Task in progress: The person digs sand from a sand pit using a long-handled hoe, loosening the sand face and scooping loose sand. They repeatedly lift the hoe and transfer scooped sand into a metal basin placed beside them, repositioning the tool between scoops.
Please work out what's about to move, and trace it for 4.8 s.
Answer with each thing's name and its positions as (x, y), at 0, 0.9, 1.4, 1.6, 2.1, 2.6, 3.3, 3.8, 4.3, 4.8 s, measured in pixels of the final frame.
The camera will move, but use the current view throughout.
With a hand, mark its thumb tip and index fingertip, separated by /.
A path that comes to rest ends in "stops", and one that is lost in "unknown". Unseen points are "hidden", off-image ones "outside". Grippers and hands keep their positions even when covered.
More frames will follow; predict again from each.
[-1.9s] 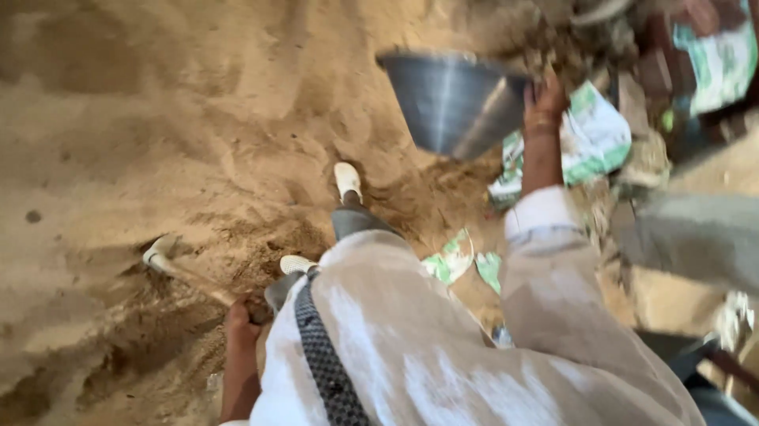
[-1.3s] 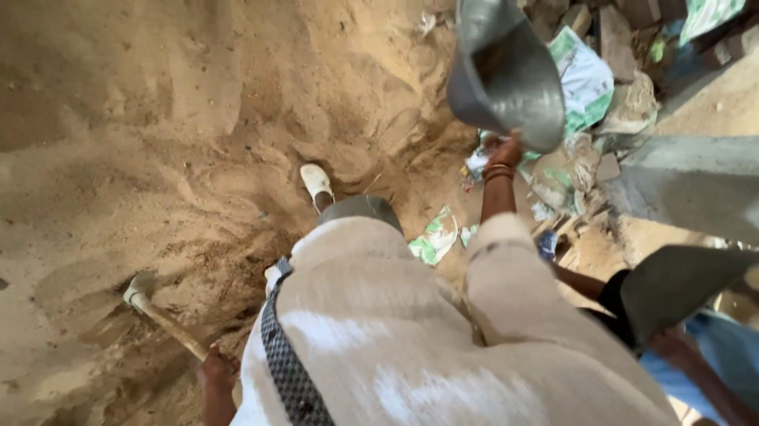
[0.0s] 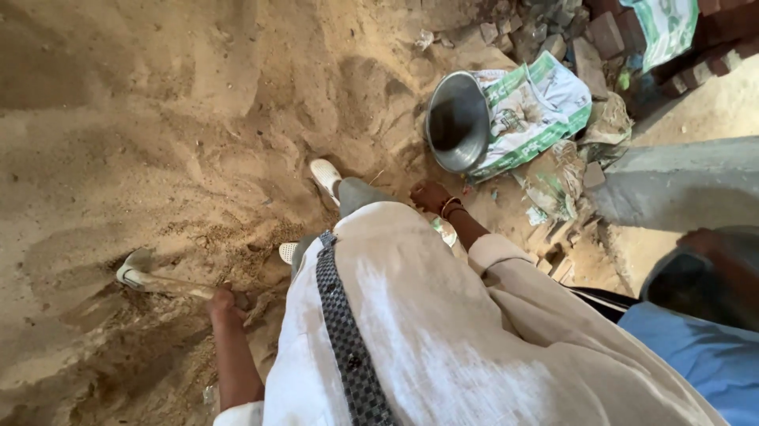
long-handled hoe: (172, 285) (177, 305) (192, 278) (195, 276) (196, 279) (196, 292) (252, 282) (244, 252) (285, 234) (387, 225)
left hand: (222, 289)/(228, 286) (216, 327)/(215, 330) (226, 296)/(230, 288) (226, 285)/(234, 277) (223, 292)/(227, 294) (261, 320)/(268, 323) (314, 292)/(320, 292) (288, 250)/(292, 255) (311, 255)/(313, 261) (367, 293)/(360, 291)
right hand: (410, 195)/(415, 201) (459, 164)/(458, 169) (491, 222)/(486, 224) (496, 189)/(493, 195) (495, 204)/(494, 210) (483, 121)/(480, 125) (368, 162)/(368, 159) (366, 191)/(366, 188) (342, 217)/(341, 215) (428, 145)/(412, 151)

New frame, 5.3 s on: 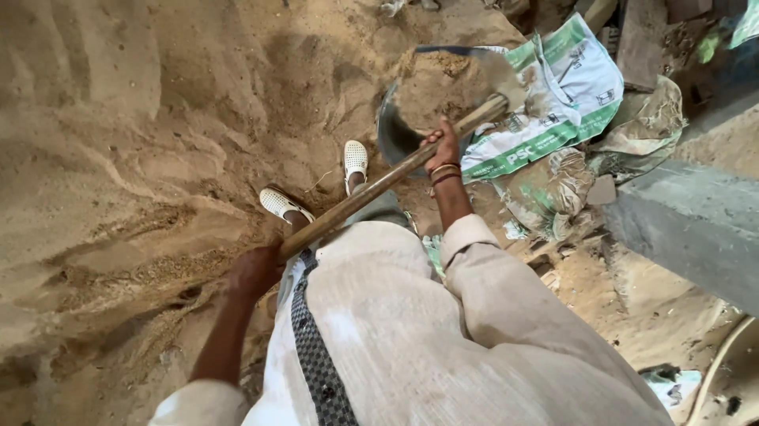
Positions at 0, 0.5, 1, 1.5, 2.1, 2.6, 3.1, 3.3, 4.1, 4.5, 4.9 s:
long-handled hoe: (397, 173) (408, 175) (380, 183) (210, 105) outside (186, 120) (140, 108) (151, 99) (343, 148) (393, 151) (377, 137)
left hand: (282, 265)/(282, 248) (279, 246)/(282, 236) (267, 273)/(259, 260) (240, 305)/(236, 293) (197, 117)/(185, 107) (273, 175)/(278, 181) (192, 117)/(195, 124) (206, 110)/(208, 120) (205, 258)/(220, 238) (242, 218)/(253, 196) (233, 225)/(240, 208)
right hand: (442, 115)/(443, 125) (465, 121)/(463, 134) (425, 125)/(430, 138) (166, 15)/(187, 32) (132, 98)/(148, 106) (244, 175)/(255, 179) (175, 132)/(185, 132) (180, 119)/(190, 124) (424, 73)/(413, 95) (461, 100)/(457, 118) (439, 79)/(438, 97)

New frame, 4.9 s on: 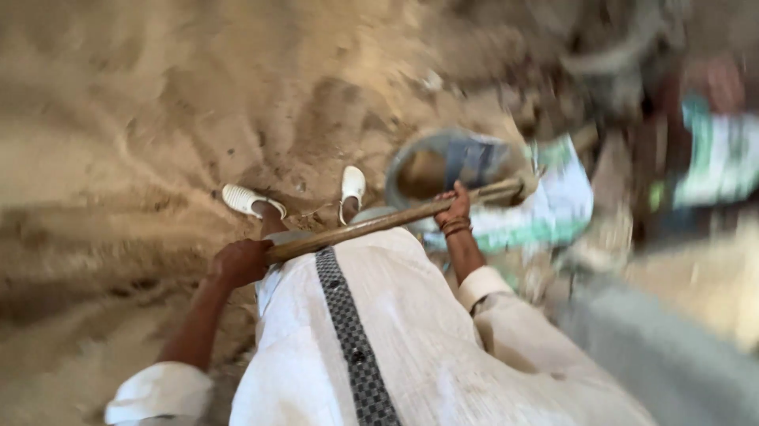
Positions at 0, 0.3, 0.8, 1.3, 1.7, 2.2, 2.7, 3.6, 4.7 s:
long-handled hoe: (403, 217) (353, 184) outside (267, 166) (260, 159) (304, 146) (395, 200) (406, 226) (339, 67)
left hand: (263, 268)/(271, 254) (260, 305)/(256, 296) (298, 162)/(285, 144) (307, 260)/(306, 262) (298, 208)/(300, 215) (365, 184)/(368, 190) (322, 255)/(311, 262) (271, 259)/(277, 246) (329, 185)/(318, 170)
right hand: (458, 181)/(455, 195) (382, 117)/(382, 128) outside/(308, 10) (286, 240)/(291, 246) (273, 198)/(280, 206) (332, 144)/(321, 163) (465, 149)/(455, 156) (459, 196)/(455, 209) (320, 150)/(325, 153)

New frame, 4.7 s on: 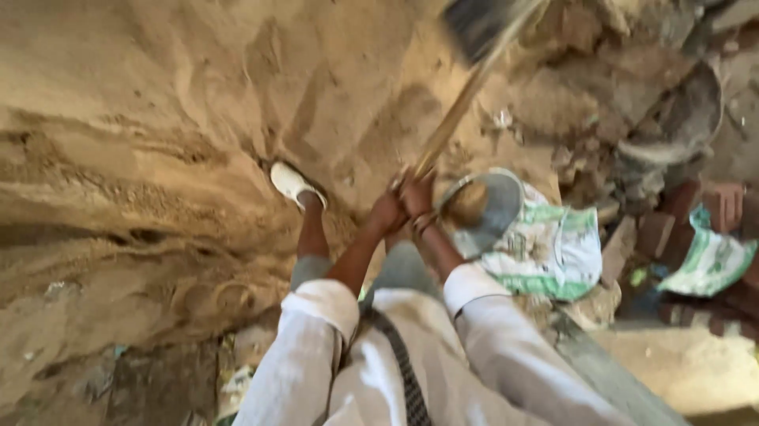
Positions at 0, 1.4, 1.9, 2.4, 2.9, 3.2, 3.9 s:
long-handled hoe: (464, 101) (428, 175) (463, 236) (496, 267) (494, 241) (466, 225) (336, 135)
left hand: (410, 211)/(400, 190) (440, 237)/(436, 245) (370, 269)/(380, 258) (378, 251)/(382, 239) (366, 259)/(374, 242) (346, 264)/(349, 249) (175, 224)/(174, 204)
right hand: (411, 172)/(414, 176) (425, 159)/(419, 161) (502, 207)/(497, 216) (540, 255)/(530, 266) (523, 219)/(519, 231) (494, 191)/(497, 202) (381, 90)/(383, 102)

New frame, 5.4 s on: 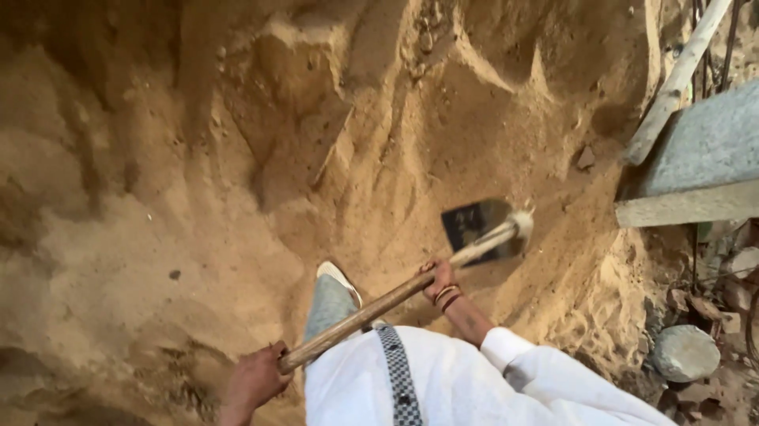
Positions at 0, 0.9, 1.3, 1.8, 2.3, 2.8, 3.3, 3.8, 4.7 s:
long-handled hoe: (413, 285) outside (442, 33) (401, 111) (392, 143) (404, 168) (391, 218) (362, 268) (570, 120)
left hand: (292, 372)/(286, 353) (465, 90)/(458, 85) (441, 127)/(441, 139) (395, 194)/(393, 204) (378, 224)/(374, 233) (401, 245)/(397, 251) (396, 308)/(395, 313) (342, 384)/(339, 386) (471, 252)/(463, 242)
right hand: (432, 259)/(433, 263) outside (423, 117)/(425, 123) (380, 182)/(389, 185) (370, 214)/(375, 216) (380, 219)/(386, 227) (377, 280)/(392, 271) (340, 296)/(349, 300) (513, 165)/(509, 176)

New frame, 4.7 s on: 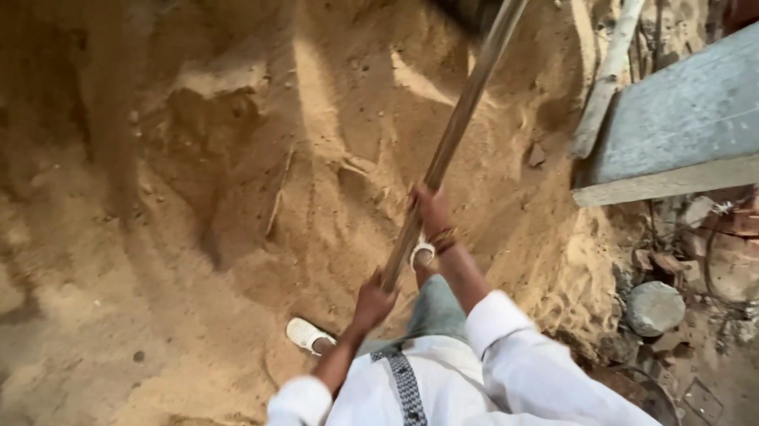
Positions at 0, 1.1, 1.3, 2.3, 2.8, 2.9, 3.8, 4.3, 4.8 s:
long-handled hoe: (460, 121) (377, 210) (373, 222) (374, 280) (353, 287) (350, 290) (345, 307) (362, 185) (332, 280)
left hand: (397, 284)/(387, 274) (381, 292)/(380, 303) (371, 311)/(370, 320) (391, 353)/(389, 354) (366, 357)/(368, 366) (361, 368)/(360, 375) outside (352, 336)/(343, 330) (375, 364)/(375, 369)
right hand: (413, 184)/(412, 195) (361, 273)/(367, 279) (355, 287)/(359, 290) (364, 335)/(371, 329) (337, 346)/(350, 347) (332, 349)/(345, 350) (333, 327)/(334, 331) (345, 226)/(343, 235) (336, 338)/(343, 340)

